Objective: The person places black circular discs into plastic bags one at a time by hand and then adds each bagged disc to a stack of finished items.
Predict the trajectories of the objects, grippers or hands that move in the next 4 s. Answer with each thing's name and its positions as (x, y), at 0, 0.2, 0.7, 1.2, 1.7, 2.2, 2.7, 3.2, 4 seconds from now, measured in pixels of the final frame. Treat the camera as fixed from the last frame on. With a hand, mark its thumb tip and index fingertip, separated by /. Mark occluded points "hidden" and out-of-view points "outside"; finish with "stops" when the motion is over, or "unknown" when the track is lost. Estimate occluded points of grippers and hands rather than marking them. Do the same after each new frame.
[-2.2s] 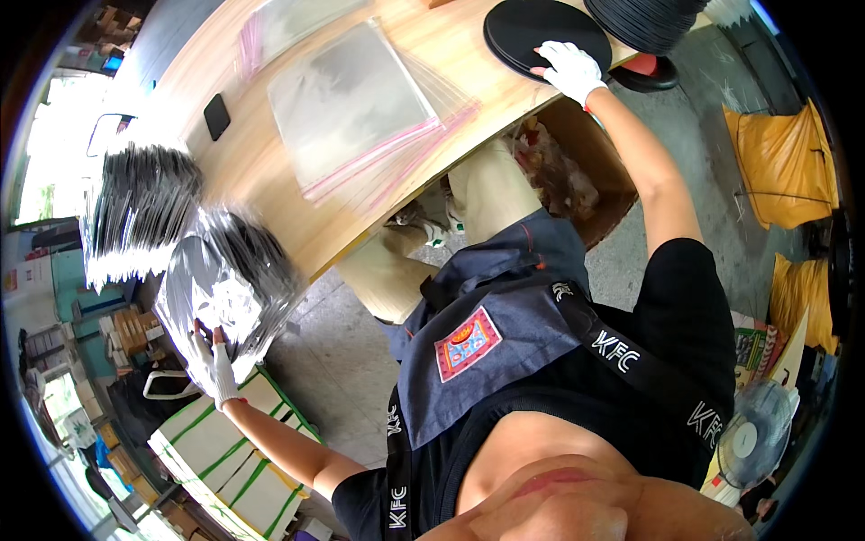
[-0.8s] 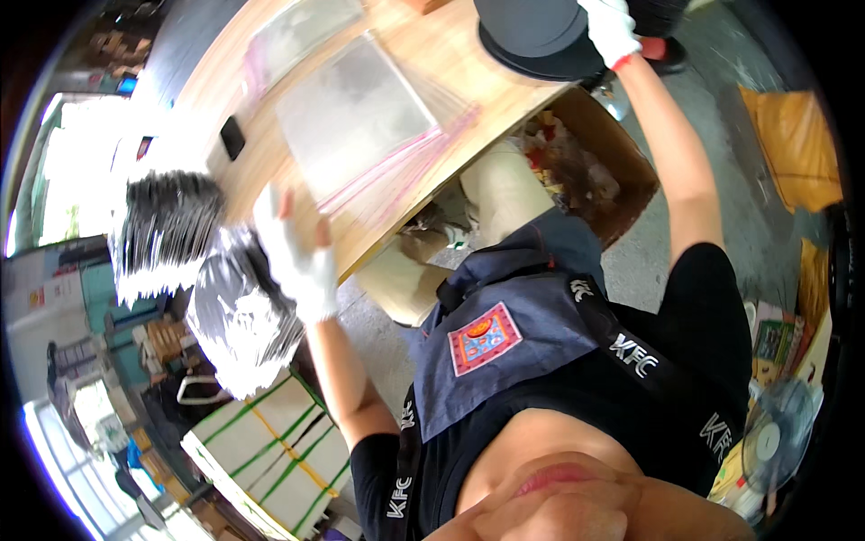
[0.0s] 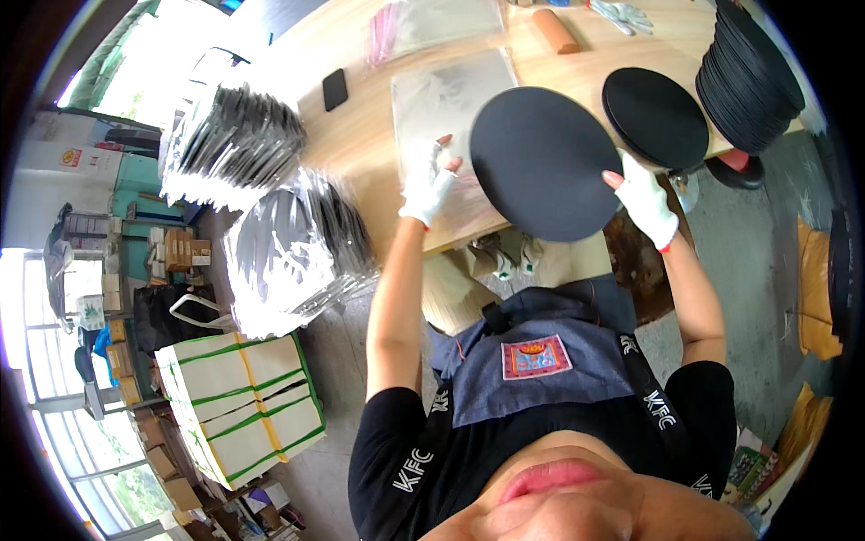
black circular disc: (545, 164) (576, 216) (523, 247) (504, 180) (498, 181) (527, 191) (462, 160) (449, 173) (453, 179)
clear plastic bag: (439, 115) (466, 125) (466, 120) (459, 131) (456, 143) (512, 183) (464, 173) (452, 189) (461, 195)
left hand: (455, 170)/(439, 146) (457, 198)/(456, 176) (445, 190)/(449, 175) (415, 187)/(416, 176) (478, 241)/(465, 228) (511, 272)/(516, 272) (474, 270)/(479, 265) (456, 278)/(464, 276) (429, 298)/(434, 297)
right hand: (604, 175)/(606, 153) (639, 208)/(623, 184) (585, 233)/(567, 214) (557, 194)/(554, 181) (541, 219)/(541, 201) (568, 249)/(566, 236) (498, 246)/(485, 238) (469, 257)/(464, 247) (689, 300)/(690, 295)

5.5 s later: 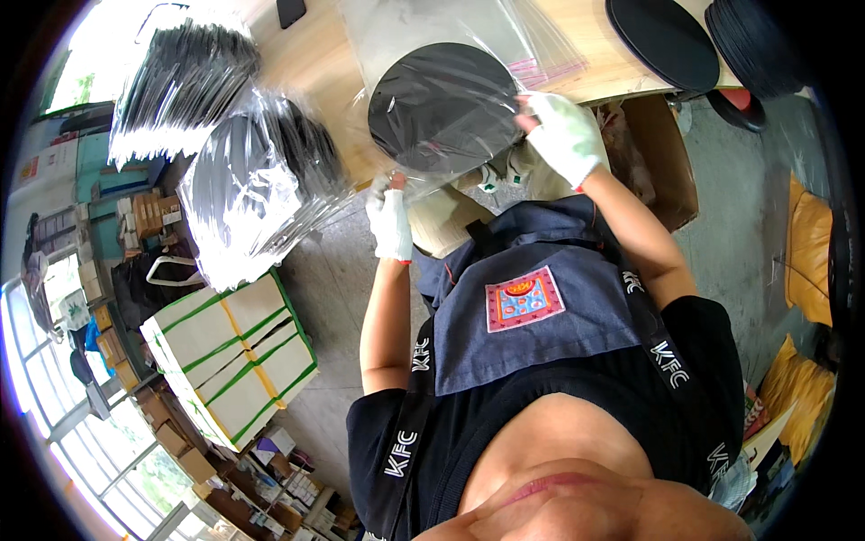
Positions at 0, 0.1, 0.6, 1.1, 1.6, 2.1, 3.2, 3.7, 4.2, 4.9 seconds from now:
black circular disc: (445, 108) (436, 103) (230, 160) (256, 171) (236, 179) stops
clear plastic bag: (445, 111) (439, 107) (233, 173) (256, 181) (236, 187) (243, 191) stops
black circular disc: (662, 41) (662, 41) (662, 41) (662, 41) (662, 41) (671, 39) (539, 55) (499, 123) (511, 65) (516, 86)
clear plastic bag: (419, 24) (419, 24) (419, 24) (419, 24) (419, 24) (419, 24) (419, 24) (442, 16) (437, 24) (501, 78)
left hand: (395, 180)/(395, 183) (386, 156)/(386, 157) (192, 271)/(192, 265) (229, 253)/(218, 238) (222, 252)/(213, 235) (220, 248)/(193, 248) (447, 65)/(432, 48) (426, 82)/(435, 72) (417, 78)/(397, 76) (503, 171)/(499, 171)
right hand: (519, 122)/(524, 105) (539, 118)/(551, 115) (315, 140)/(309, 141) (587, 76)/(581, 81) (707, 80)/(705, 85) (712, 70)/(715, 79) (608, 84)/(619, 79) (567, 110)/(554, 94) (574, 95)/(573, 79) (556, 146)/(557, 131)

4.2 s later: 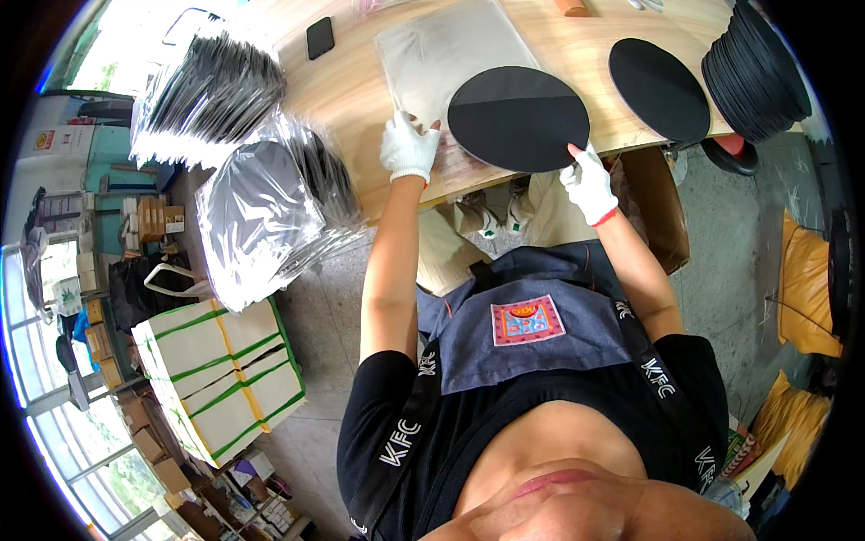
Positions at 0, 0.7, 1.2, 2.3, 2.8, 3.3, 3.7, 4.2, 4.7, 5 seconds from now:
black circular disc: (518, 119) (520, 139) (459, 106) (454, 128) (454, 126) (461, 164) (458, 165) (444, 178) (439, 177) (374, 175)
clear plastic bag: (453, 74) (507, 131) (463, 118) (462, 146) (459, 140) (461, 165) (459, 167) (448, 179) (440, 179) (376, 180)
left hand: (431, 125)/(412, 122) (503, 218)/(500, 218) (469, 226)/(474, 218) (417, 248)/(417, 243) (424, 231)/(432, 221) (403, 232)/(408, 233) (408, 237)/(414, 230) (394, 241)/(400, 238) (394, 236)/(394, 225) (327, 255)/(320, 242)
right hand: (572, 148)/(572, 133) (554, 197)/(556, 182) (497, 191)/(484, 190) (672, 243)/(676, 245) (549, 172)/(525, 159) (546, 164)/(552, 155) (552, 164)/(564, 157) (577, 128)/(575, 132) (535, 194)/(543, 206) (455, 205)/(452, 215)

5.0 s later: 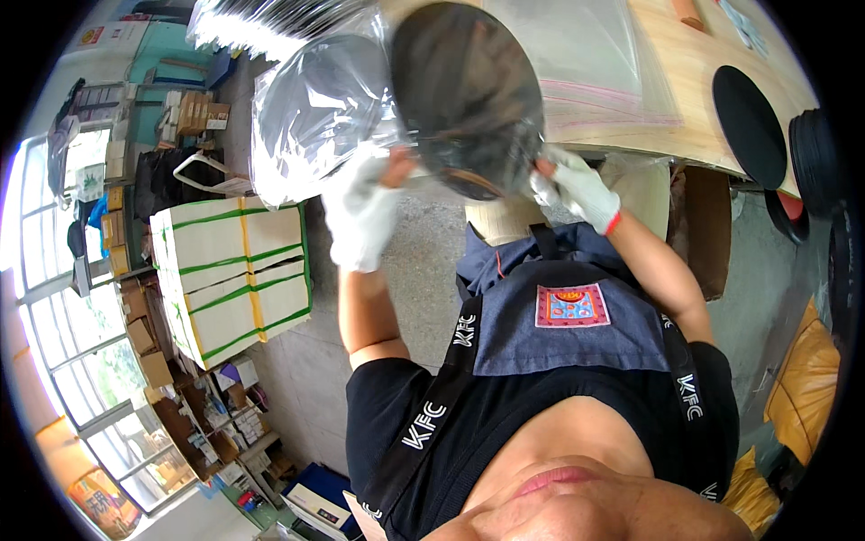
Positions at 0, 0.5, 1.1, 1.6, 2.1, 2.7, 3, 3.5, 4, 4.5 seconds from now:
black circular disc: (466, 100) (342, 98) (336, 96) stops
clear plastic bag: (466, 105) (341, 108) (328, 106) stops
left hand: (400, 164)/(396, 149) (324, 140)/(300, 119) (302, 141)/(287, 120) (376, 131)/(357, 103) (564, 136)/(577, 97) (542, 114)/(546, 77) (540, 115)/(544, 76) (528, 110)/(541, 72) (534, 111)/(543, 74) (539, 91)/(554, 54)
right hand: (541, 157)/(534, 165) (429, 133)/(441, 120) (703, 229)/(702, 234) (763, 174)/(755, 191) (762, 173)/(760, 188) (737, 162)/(740, 139) (757, 172)/(756, 155) (766, 169)/(767, 188) (775, 168)/(769, 165) (747, 147)/(756, 138)

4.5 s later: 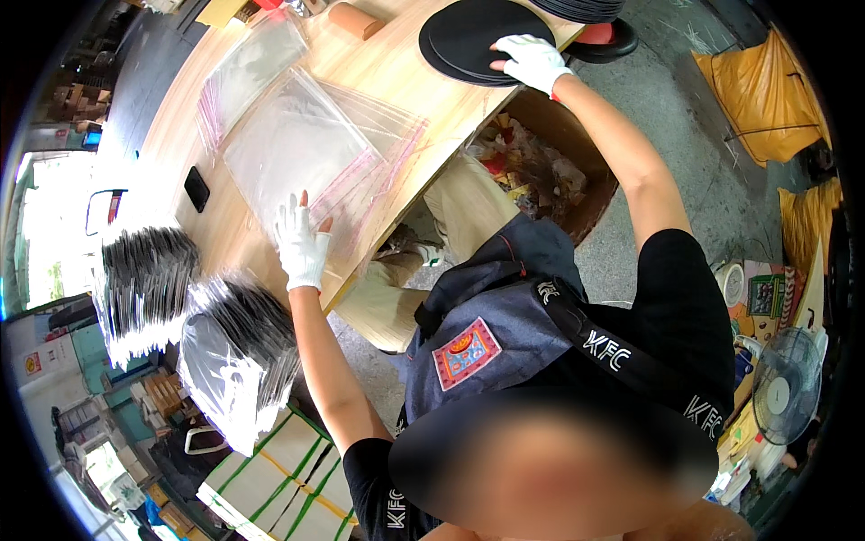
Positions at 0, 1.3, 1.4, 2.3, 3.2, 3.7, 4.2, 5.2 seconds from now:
black circular disc: (491, 37) (474, 34) (486, 47) (395, 208) (343, 178) (324, 191) (327, 199) (331, 207)
clear plastic bag: (300, 157) (300, 157) (300, 157) (354, 187) (350, 186) (342, 201) (341, 211) (345, 221)
left hand: (326, 225)/(307, 193) (431, 70)/(424, 54) (431, 80)/(423, 63) (338, 268)/(330, 259) (412, 263)/(417, 259) (380, 285)/(387, 279) (375, 301)/(383, 295) (365, 319)/(369, 320)
right hand: (498, 61)/(499, 43) (550, 41)/(555, 35) (560, 42)/(560, 41) (443, 179)/(431, 166) (395, 218)/(387, 216) (439, 194)/(426, 176) (567, 188)/(570, 176) (547, 128)/(547, 132)

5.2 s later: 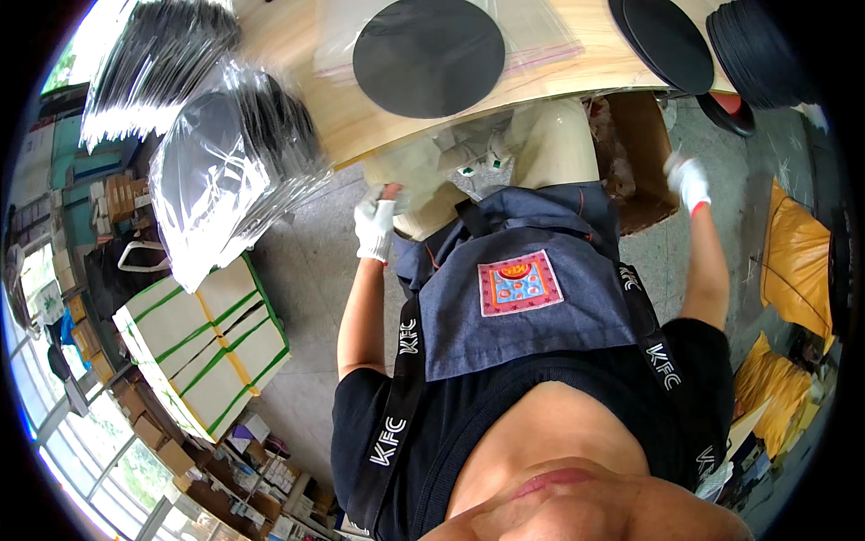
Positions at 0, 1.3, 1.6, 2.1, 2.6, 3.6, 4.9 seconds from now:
black circular disc: (428, 57) (444, 86) (423, 77) (211, 157) stops
clear plastic bag: (432, 78) (444, 91) (426, 81) (210, 174) stops
black circular disc: (666, 42) (666, 42) (666, 42) (666, 42) (666, 42) (602, 87) (519, 83)
clear plastic bag: (413, 6) (413, 6) (413, 6) (413, 6) (413, 6) (444, 4) (497, 64)
left hand: (393, 186)/(396, 189) (391, 165)/(394, 165) (375, 124)/(376, 128) (181, 257)/(162, 253) (184, 260)/(173, 249) (438, 81)/(435, 64) (484, 156)/(483, 147)
right hand: (662, 134)/(658, 137) (496, 130)/(489, 103) (525, 100)/(524, 115) (259, 144)/(263, 152) (692, 84)/(697, 92) (683, 106)/(665, 84) (555, 143)/(552, 132)

